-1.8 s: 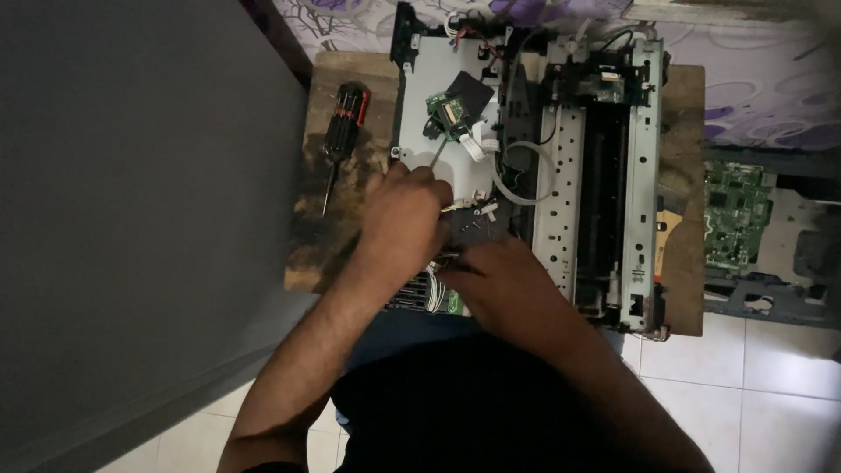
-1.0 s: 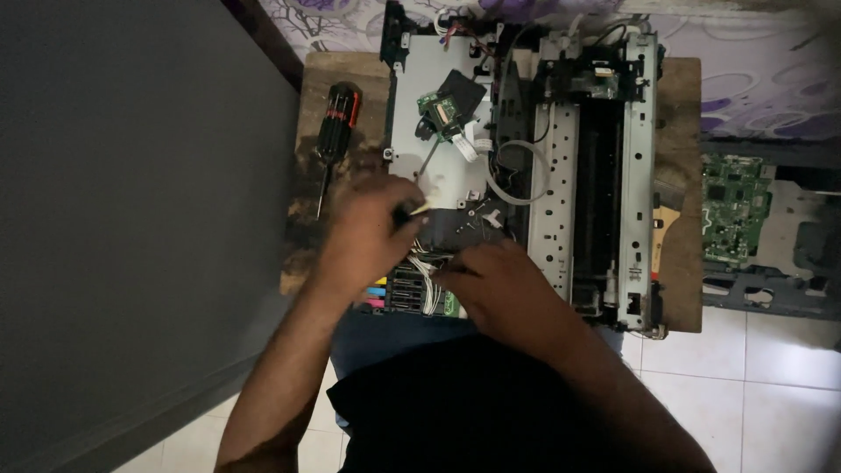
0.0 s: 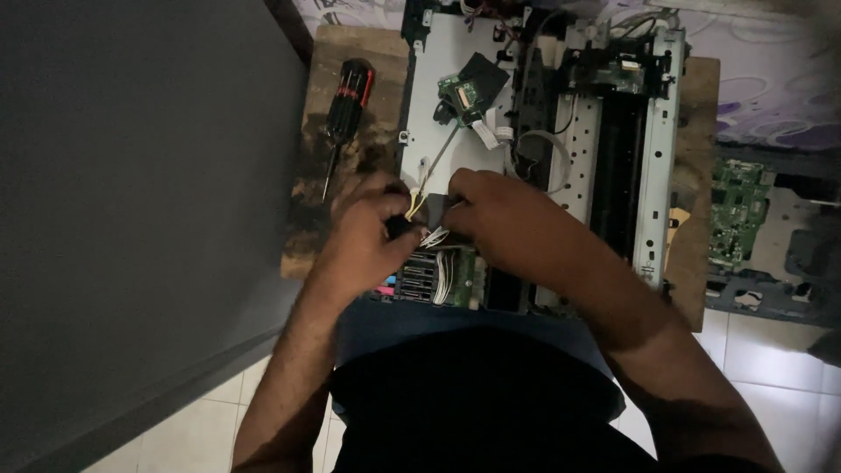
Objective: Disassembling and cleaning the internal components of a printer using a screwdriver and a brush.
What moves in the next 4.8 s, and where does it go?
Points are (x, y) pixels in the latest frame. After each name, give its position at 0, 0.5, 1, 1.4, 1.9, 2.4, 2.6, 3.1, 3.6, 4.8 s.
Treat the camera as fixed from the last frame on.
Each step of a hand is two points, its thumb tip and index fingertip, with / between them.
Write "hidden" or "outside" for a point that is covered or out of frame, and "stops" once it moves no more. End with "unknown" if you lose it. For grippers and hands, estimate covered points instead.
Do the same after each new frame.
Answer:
left hand: (419, 232)/(418, 220) (436, 258)/(424, 227) (426, 248)/(419, 228) (424, 243)/(420, 229) (436, 239)/(430, 229) (424, 243)/(412, 230) (423, 244)/(414, 231) (417, 227)/(411, 224) (415, 225)/(405, 193) (416, 244)/(378, 219)
right hand: (456, 224)/(449, 222) (446, 221)/(443, 221) (441, 232)/(435, 222) (451, 233)/(432, 226) (450, 233)/(434, 225) (444, 232)/(435, 235) (447, 226)/(437, 233) (446, 212)/(445, 216) (454, 218)/(434, 192) (572, 281)/(571, 263)

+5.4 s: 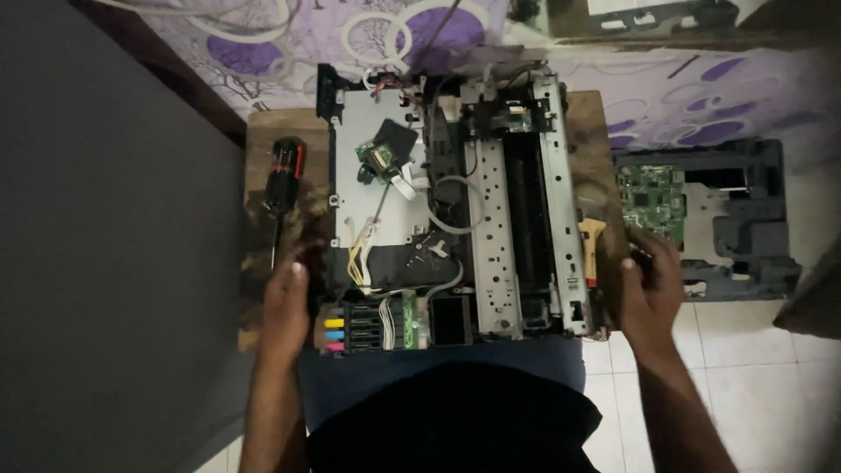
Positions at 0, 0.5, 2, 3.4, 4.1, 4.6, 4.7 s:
wooden paintbrush with red-tipped handle: (591, 236) (591, 236) (591, 229) (669, 216) (596, 244) (588, 259) (595, 263)
left hand: (298, 264)/(307, 246) (295, 259)/(290, 263) (316, 260)/(326, 249) (321, 249)/(324, 255) (314, 247)/(319, 246) (322, 253)/(319, 243) (323, 253)/(319, 242)
right hand: (622, 255)/(628, 233) (580, 237)/(619, 204) (570, 238)/(594, 212) (671, 209)/(661, 204) (601, 259)/(596, 243) (601, 265)/(595, 248) (617, 259)/(603, 252)

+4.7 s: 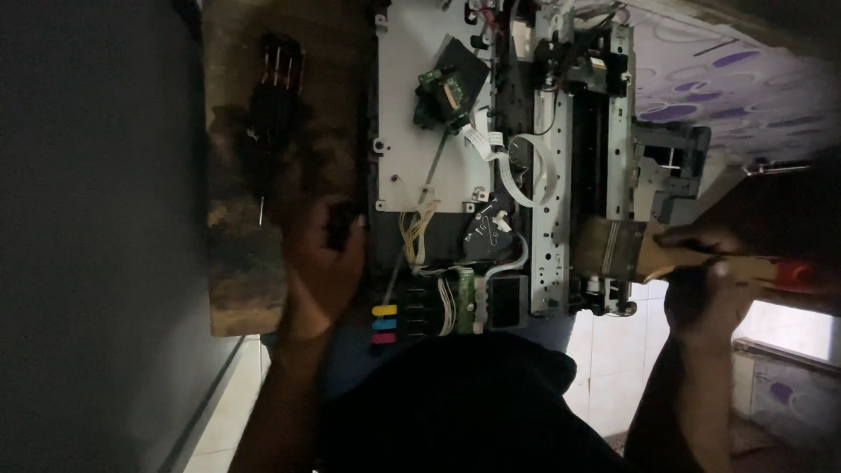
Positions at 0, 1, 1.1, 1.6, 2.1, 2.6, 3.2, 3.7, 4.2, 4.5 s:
wooden paintbrush with red-tipped handle: (674, 258) (532, 211) (530, 210) (587, 225) (656, 227) (648, 236) (682, 245) (727, 254) (750, 264) (734, 278)
left hand: (356, 219)/(350, 203) (356, 211)/(353, 199) (355, 212)/(353, 198) (356, 214)/(354, 200) (359, 217)/(349, 190) (363, 209)/(347, 196) (363, 212)/(357, 194) (375, 216)/(367, 200) (353, 214)/(355, 206) (363, 215)/(359, 203)
right hand: (722, 263)/(679, 246) (498, 224)/(517, 214) (498, 223)/(514, 210) (547, 217)/(548, 220) (679, 207)/(670, 231) (643, 225)/(643, 223) (683, 236)/(685, 228) (732, 243)/(732, 250) (747, 253)/(742, 263) (725, 265)/(729, 280)

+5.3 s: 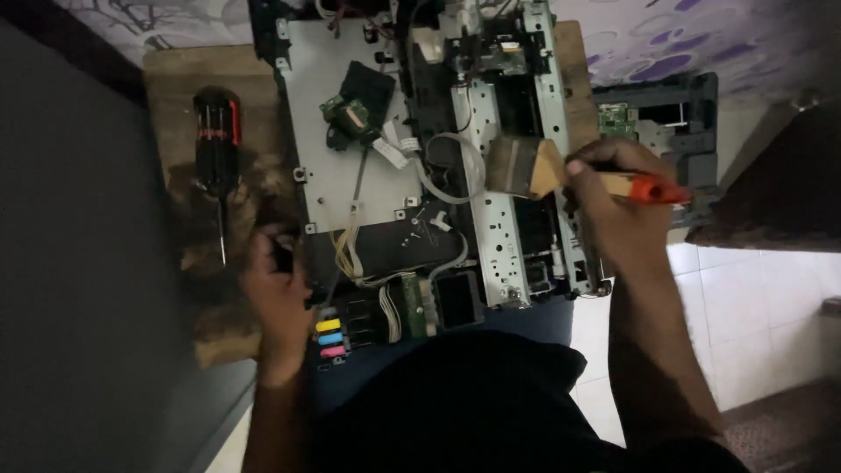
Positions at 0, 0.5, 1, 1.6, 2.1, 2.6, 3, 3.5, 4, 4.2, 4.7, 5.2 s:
wooden paintbrush with red-tipped handle: (572, 176) (567, 189) (580, 230) (588, 217) (567, 223) (581, 251) (583, 221) (676, 203) (659, 156) (619, 158) (600, 162) (585, 161)
left hand: (306, 235)/(300, 231) (309, 239)/(299, 224) (307, 237)/(294, 221) (301, 237)/(293, 229) (305, 237)/(295, 222) (302, 237)/(294, 225) (307, 240)/(292, 221) (294, 244)/(294, 234) (296, 239)/(286, 226) (295, 243)/(267, 225) (260, 243)/(241, 238) (411, 260)/(421, 236)
right hand: (575, 168)/(581, 175) (568, 188)/(574, 191) (584, 226)/(583, 228) (589, 220)/(590, 220) (580, 230)/(581, 225) (586, 245)/(583, 246) (595, 226)/(592, 228) (739, 200)/(707, 187) (692, 167)/(683, 161) (642, 168)/(636, 156) (611, 230)/(593, 152) (626, 188)/(590, 155)

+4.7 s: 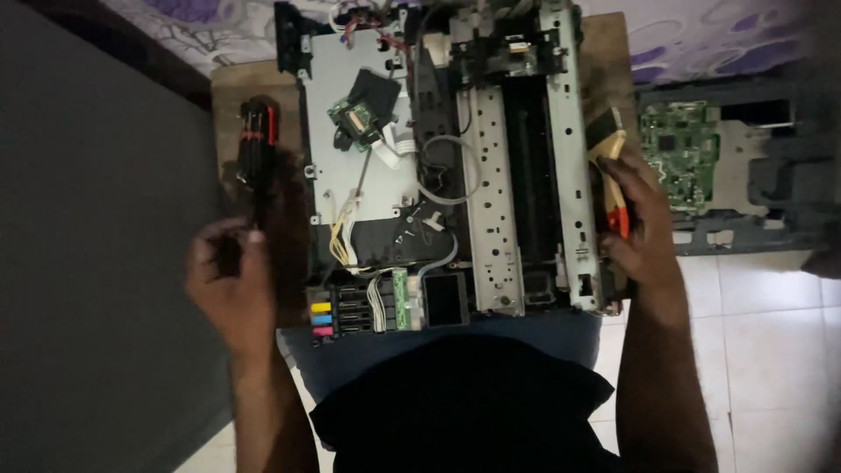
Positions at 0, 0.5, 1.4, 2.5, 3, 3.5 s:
left hand: (261, 231)/(246, 225) (391, 256)/(401, 234) (377, 241)/(383, 214) (398, 245)/(403, 225) (373, 244)/(385, 218) (394, 266)/(396, 240)
right hand: (604, 242)/(601, 157) (629, 198)/(605, 160) (624, 185)/(611, 164) (606, 191)/(612, 163) stops

